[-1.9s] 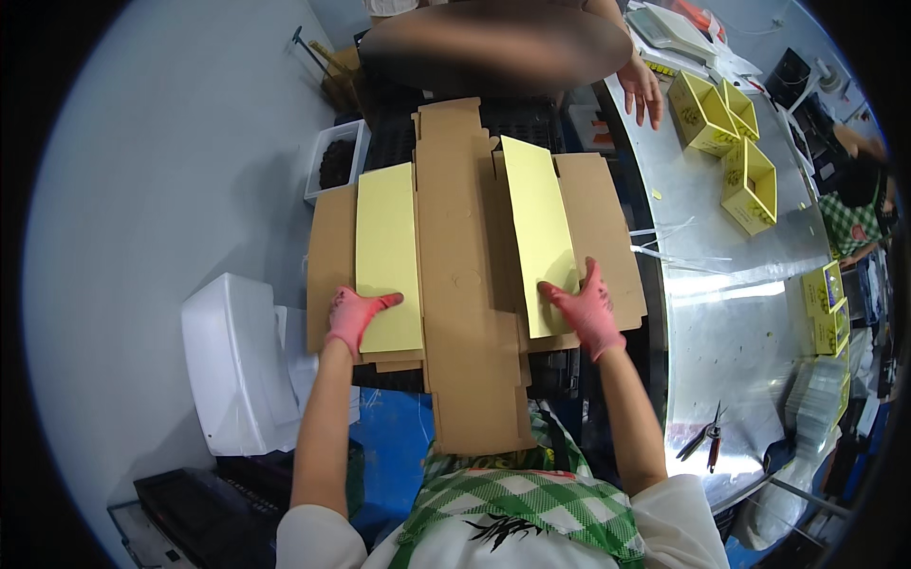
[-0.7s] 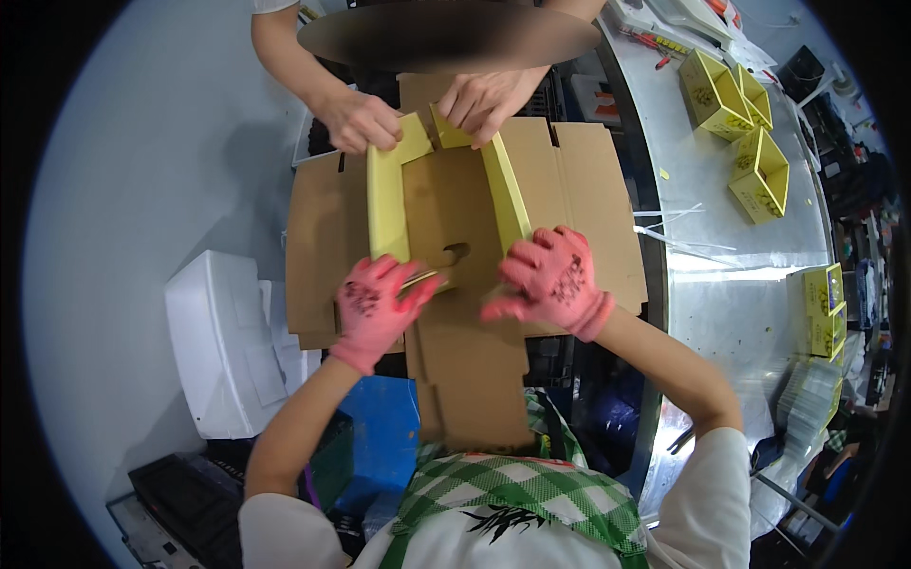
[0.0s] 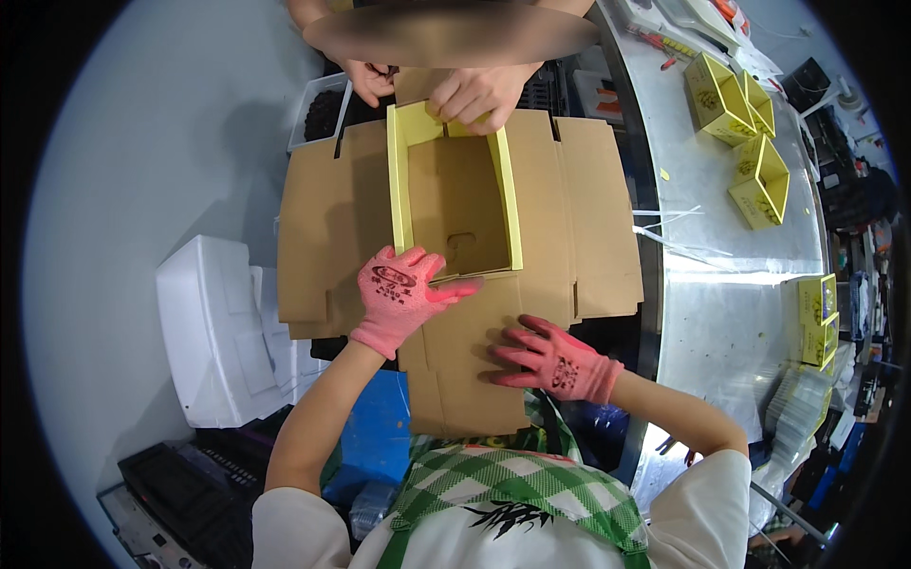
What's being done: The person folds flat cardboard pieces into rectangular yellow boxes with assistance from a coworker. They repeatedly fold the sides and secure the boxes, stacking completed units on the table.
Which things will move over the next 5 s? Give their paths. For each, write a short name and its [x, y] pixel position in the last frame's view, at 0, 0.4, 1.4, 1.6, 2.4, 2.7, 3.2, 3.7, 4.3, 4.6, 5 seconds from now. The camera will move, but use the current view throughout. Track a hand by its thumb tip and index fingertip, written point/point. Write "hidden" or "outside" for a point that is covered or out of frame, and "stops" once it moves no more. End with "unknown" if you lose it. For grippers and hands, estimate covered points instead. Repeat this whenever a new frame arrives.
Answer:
yellow folding cardboard box: [455, 203] [452, 198] [461, 202] [462, 202] [501, 164] [562, 197] [485, 185] [480, 215] [493, 220] [462, 190] [702, 89]
yellow folding cardboard box: hidden hidden hidden hidden hidden hidden hidden hidden hidden [431, 308] [450, 259]
left hand: [446, 300]/[432, 269] [448, 287]/[429, 264] [459, 288]/[442, 252] [456, 302]/[432, 282] [455, 312]/[487, 285] [391, 291]/[417, 272] [470, 296]/[491, 271] [396, 268]/[405, 238] [408, 264]/[426, 242] [389, 251]/[402, 225] [306, 255]/[272, 245]
right hand: [527, 372]/[491, 371] [512, 318]/[506, 284] [516, 284]/[501, 239] [520, 288]/[519, 265] [461, 282]/[478, 221] [440, 289]/[471, 206] [482, 281]/[485, 225] [465, 318]/[456, 284] [483, 310]/[450, 298] [447, 283]/[433, 254] [634, 233]/[659, 226]

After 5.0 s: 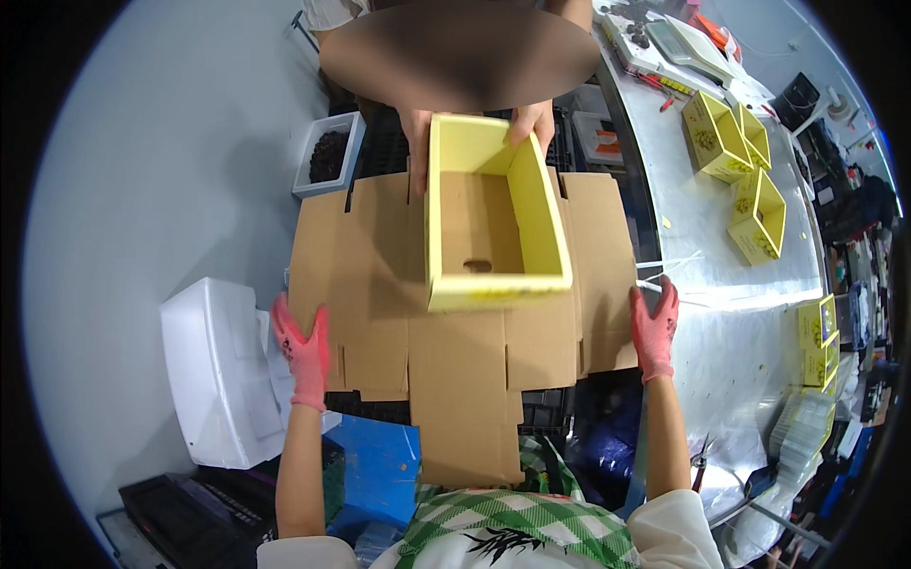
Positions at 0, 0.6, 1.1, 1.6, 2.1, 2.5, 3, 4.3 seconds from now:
yellow folding cardboard box: [463, 320] [461, 297] [461, 296] [451, 284] [480, 278] [462, 278] [458, 249] [459, 233]
left hand: [317, 310]/[283, 297] [315, 319]/[281, 309] [398, 333]/[360, 303] [375, 321]/[356, 303] [430, 402]/[452, 353] [388, 362]/[386, 338] [462, 331]/[462, 295] [421, 318]/[422, 293]
right hand: [638, 287]/[661, 276] [618, 318]/[652, 297] [545, 318]/[577, 290] [537, 306]/[555, 281] [531, 362]/[504, 329] [528, 384]/[526, 350] [477, 322]/[496, 309] [516, 291]/[528, 261]

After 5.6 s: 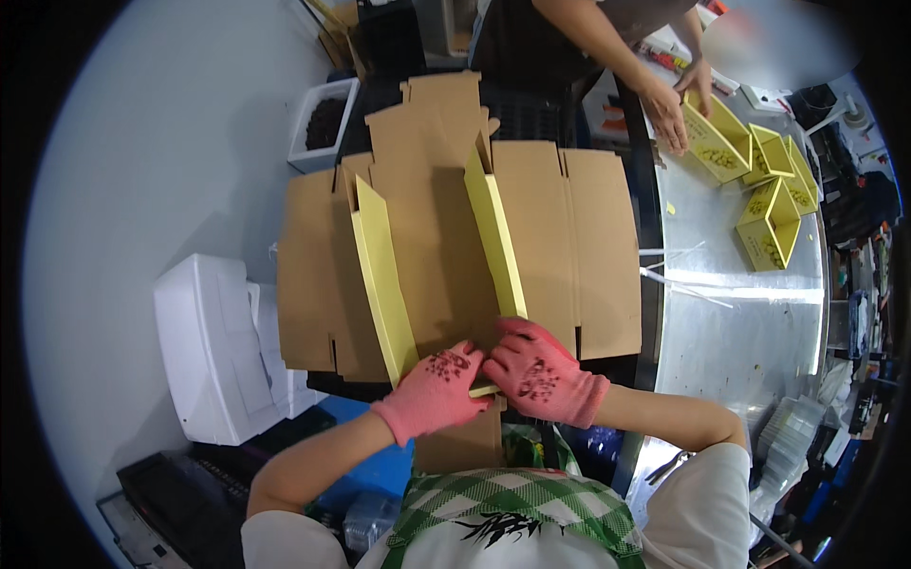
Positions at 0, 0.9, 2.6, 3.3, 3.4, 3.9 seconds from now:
yellow folding cardboard box: [441, 277] [456, 271] [450, 297] [475, 160] stops
left hand: [486, 406]/[481, 369] [453, 435]/[499, 379] [406, 332]/[418, 305] [318, 327]/[316, 303] [317, 327]/[314, 304] [311, 299]/[285, 293]
right hand: [505, 380]/[498, 368] [493, 373]/[506, 313] [461, 406]/[430, 362] [592, 324]/[590, 305] [594, 322]/[594, 303] [610, 297]/[630, 288]

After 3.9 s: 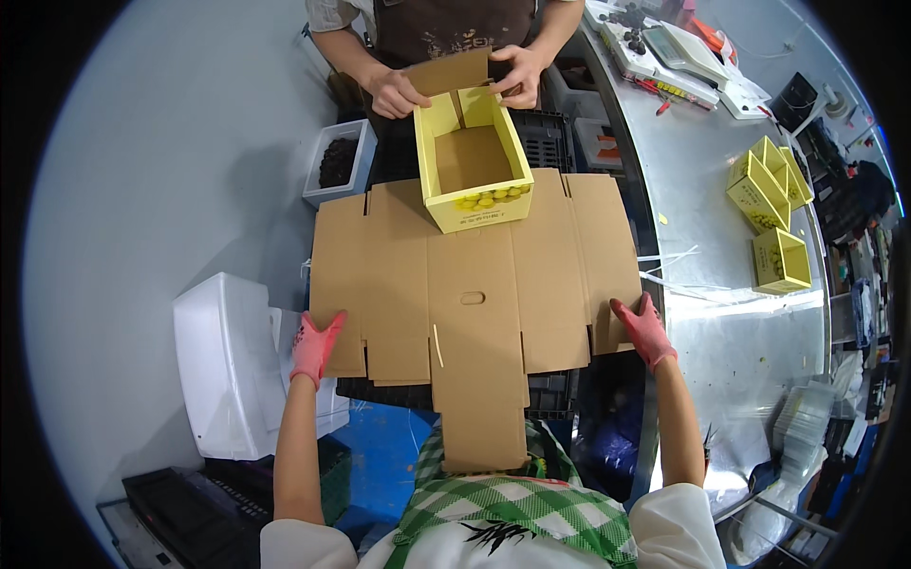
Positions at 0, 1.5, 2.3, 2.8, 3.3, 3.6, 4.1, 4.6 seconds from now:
yellow folding cardboard box: [474, 289] [476, 285] [473, 281] [476, 279] [476, 280] [471, 273] [466, 272] [471, 277]
left hand: [341, 316]/[313, 312] [338, 318]/[315, 303] [328, 323]/[311, 309] [342, 320]/[326, 301] [407, 318]/[353, 304] [405, 303]/[358, 274] [410, 410]/[447, 359] [424, 390]/[415, 360]
right hand: [615, 302]/[633, 295] [621, 307]/[650, 289] [618, 306]/[649, 290] [622, 305]/[649, 288] [557, 303]/[599, 276] [549, 283]/[576, 250] [541, 334]/[514, 304] [572, 371]/[557, 339]

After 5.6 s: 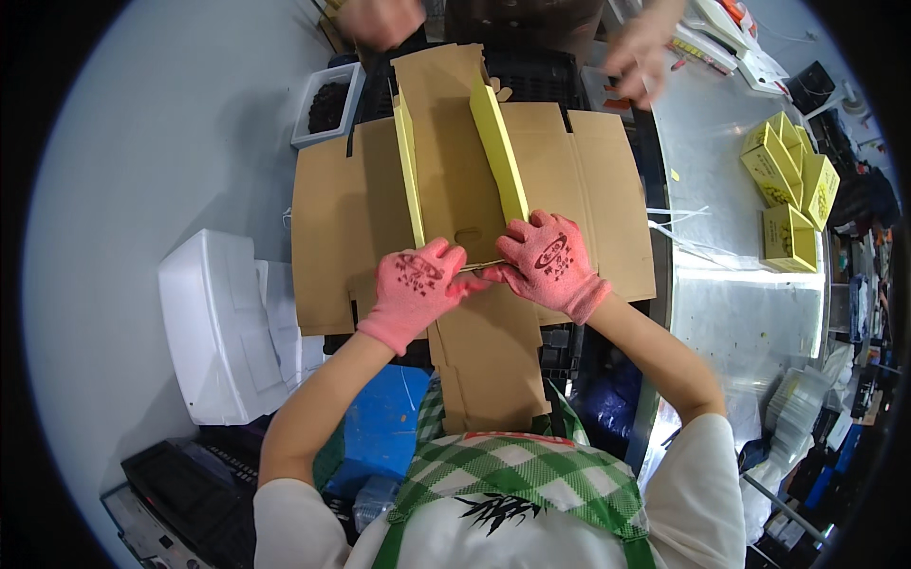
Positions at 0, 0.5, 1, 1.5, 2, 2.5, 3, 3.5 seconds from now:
yellow folding cardboard box: [458, 192] [454, 191] [470, 202] [488, 194] [477, 187] [477, 212] [462, 226] [461, 217]
left hand: [463, 280]/[451, 265] [441, 275]/[428, 275] [453, 279]/[431, 275] [454, 283]/[458, 262] [467, 264]/[458, 229] [513, 328]/[514, 297] [496, 334]/[524, 291] [509, 322]/[532, 296]
right hand: [492, 275]/[505, 248] [537, 368]/[511, 369] [541, 398]/[501, 374] [534, 259]/[529, 227] [512, 265]/[507, 209] [527, 298]/[522, 281] [514, 293]/[528, 226] [523, 295]/[532, 223]

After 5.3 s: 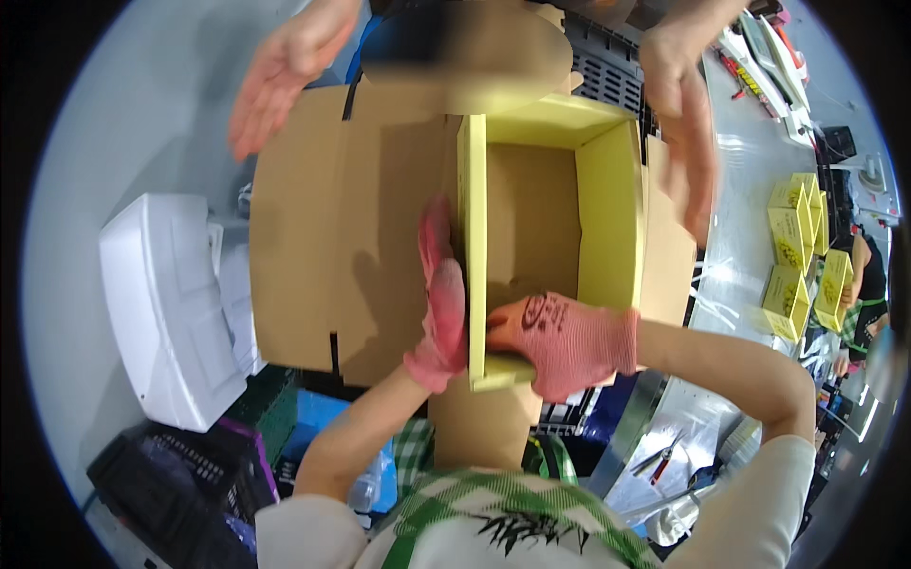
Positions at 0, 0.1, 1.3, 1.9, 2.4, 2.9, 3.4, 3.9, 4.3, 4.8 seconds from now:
yellow folding cardboard box: [544, 235] [546, 236] [881, 315] stops
yellow folding cardboard box: [420, 249] [420, 249] [498, 246] [503, 242] [505, 242] [551, 291] [539, 248] [533, 224] [548, 255] [551, 258]
left hand: [440, 243]/[441, 206] [434, 264]/[441, 213] [294, 271]/[254, 259] [415, 298]/[378, 261] [395, 293]/[350, 256] [466, 447]/[478, 373] [475, 338]/[466, 312] [520, 348]/[505, 314] [538, 360]/[505, 339] [473, 335]/[462, 272]
right hand: [540, 391]/[497, 364] [543, 381]/[498, 356] [654, 309]/[675, 299] [560, 326]/[582, 303] [610, 300]/[616, 271] [601, 357]/[591, 348] [559, 385]/[588, 353] [597, 391]/[629, 339] [562, 444]/[550, 435] [608, 334]/[642, 314]

